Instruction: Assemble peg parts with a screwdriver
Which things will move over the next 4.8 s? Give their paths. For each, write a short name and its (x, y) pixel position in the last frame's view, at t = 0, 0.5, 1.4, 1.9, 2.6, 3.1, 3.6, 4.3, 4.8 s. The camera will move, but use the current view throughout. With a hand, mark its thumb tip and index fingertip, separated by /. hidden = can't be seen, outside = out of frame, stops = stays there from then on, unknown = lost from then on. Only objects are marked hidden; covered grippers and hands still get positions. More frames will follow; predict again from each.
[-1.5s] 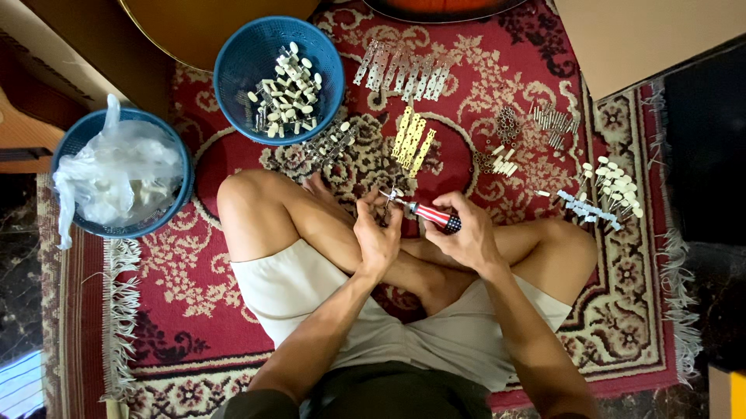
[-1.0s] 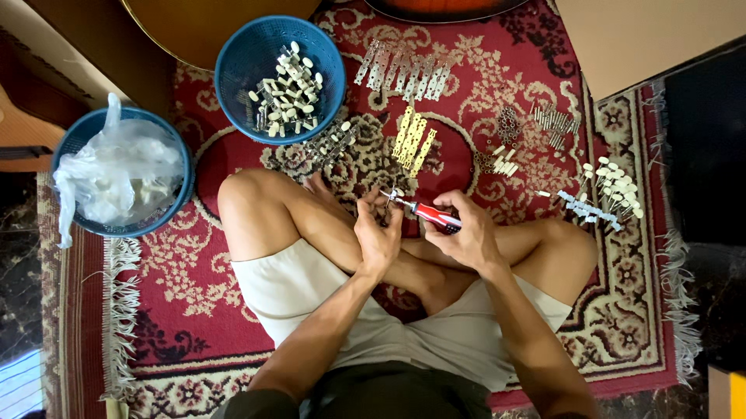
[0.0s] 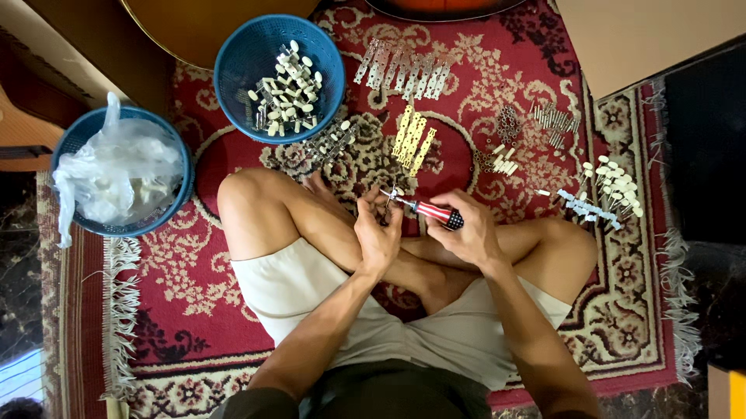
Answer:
left hand: (392, 206)/(377, 190) (391, 206)/(377, 191) (391, 208)/(377, 192) (392, 207)/(377, 194) (391, 208)/(378, 195) (393, 205)/(379, 189) (381, 194)/(390, 200) (399, 204)/(398, 206) (398, 204)/(397, 210)
right hand: (427, 220)/(433, 203) (425, 219)/(433, 205) (428, 222)/(433, 208) (426, 226)/(435, 210) (427, 224)/(434, 210) (426, 222)/(425, 206) (425, 216)/(416, 202) stops

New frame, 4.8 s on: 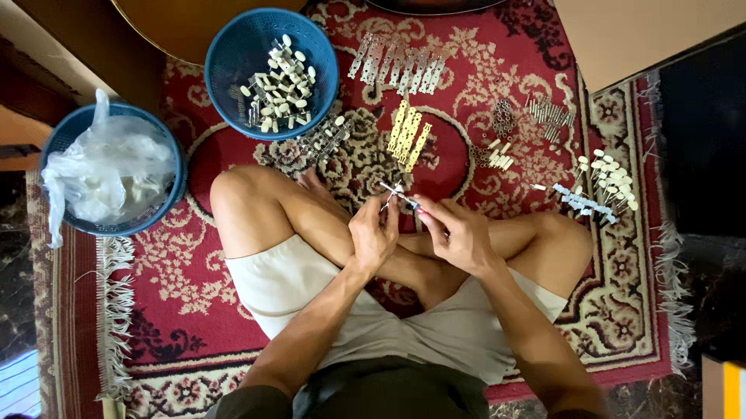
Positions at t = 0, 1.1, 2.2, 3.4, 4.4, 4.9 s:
red and white screwdriver: (422, 212) (428, 209) (469, 197) stops
silver tuner plate assembly: (394, 192) (396, 193) (396, 174) (400, 193) stops
left hand: (394, 199)/(393, 205) (395, 200)/(396, 201) (393, 181)/(401, 187) (396, 196)/(402, 191) stops
right hand: (421, 215)/(413, 202) (419, 213)/(414, 199) (587, 172)/(587, 160) (408, 198)/(412, 188) (415, 195)/(415, 189) (415, 194)/(415, 190)

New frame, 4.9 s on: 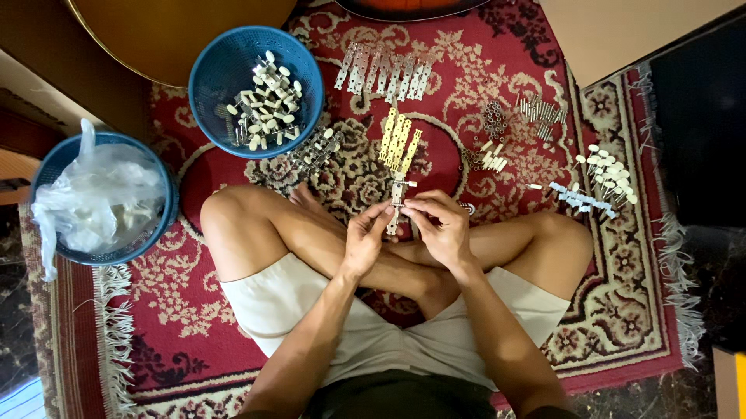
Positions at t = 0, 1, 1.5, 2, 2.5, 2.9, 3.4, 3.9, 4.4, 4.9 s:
cream-knobbed tuning peg: (403, 205) (405, 213) (402, 218) (395, 219) (418, 210) (417, 209) (407, 217) (420, 212) stops
left hand: (390, 210)/(396, 200) (393, 219)/(399, 215) (387, 229)/(395, 225) (377, 223)/(387, 222) (391, 227)/(401, 228) (390, 226)/(399, 229) (387, 221)/(400, 225) (397, 225)/(405, 234) stops
right hand: (404, 207)/(404, 203) (399, 215)/(405, 216) (394, 224)/(402, 226) (388, 225)/(394, 215) (410, 220)/(409, 239) (406, 221)/(403, 236) (404, 218)/(405, 233) (406, 225)/(410, 237) stops

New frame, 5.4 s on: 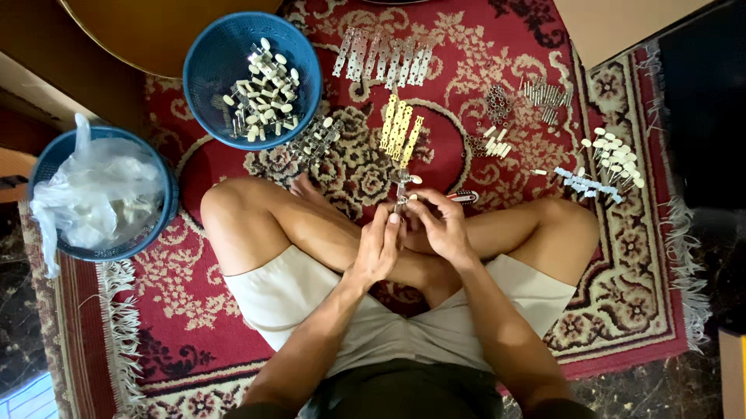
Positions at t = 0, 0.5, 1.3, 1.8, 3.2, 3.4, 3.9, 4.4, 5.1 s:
silver tuner plate assembly: (401, 196) (402, 195) (393, 186) (389, 183) (403, 189) (407, 192) (406, 190) (406, 192) (398, 187)
cream-knobbed tuning peg: (410, 198) (412, 197) (403, 190) (400, 185) (412, 194) (416, 196) (417, 193) (418, 194) (409, 190)
small metal string post: hidden hidden hidden hidden (420, 192) (416, 189) (407, 199) (406, 199) hidden
left hand: (391, 216)/(406, 219) (396, 215)/(406, 212) (393, 196)/(391, 193) (388, 191)/(388, 191) (402, 201)/(404, 195) (409, 202)/(407, 196) (407, 198)/(404, 196) (408, 200)/(403, 196) (397, 195)/(395, 195)
right hand: (409, 199)/(406, 196) (407, 202)/(402, 192) (543, 128)/(537, 118) (541, 121)/(540, 110) (420, 190)/(420, 180) (415, 193)/(414, 183) (411, 201)/(413, 183) (405, 199)/(406, 189) (488, 128)/(489, 120)

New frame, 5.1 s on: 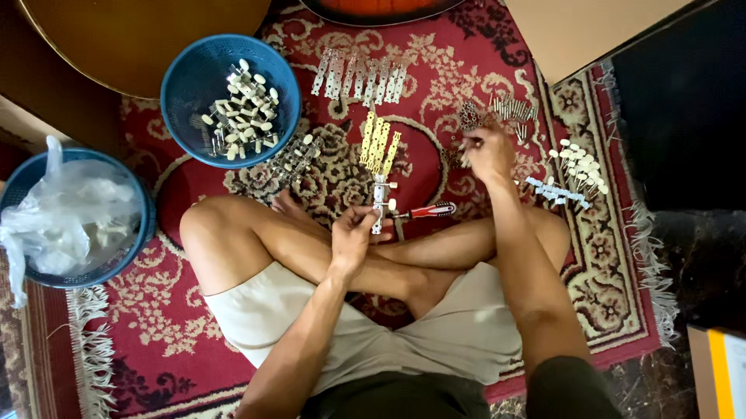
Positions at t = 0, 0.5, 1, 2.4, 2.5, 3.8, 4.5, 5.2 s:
small tuner gear: hidden hidden (427, 166) (377, 207) (376, 208) (377, 209) (384, 208) (384, 211)
right hand: (462, 144)/(462, 137) (456, 150)/(454, 137) (423, 170)/(422, 163) (384, 209)/(380, 206) (384, 209)/(380, 207) (393, 211)/(380, 213) (394, 210)/(387, 208) (386, 212)/(399, 186)

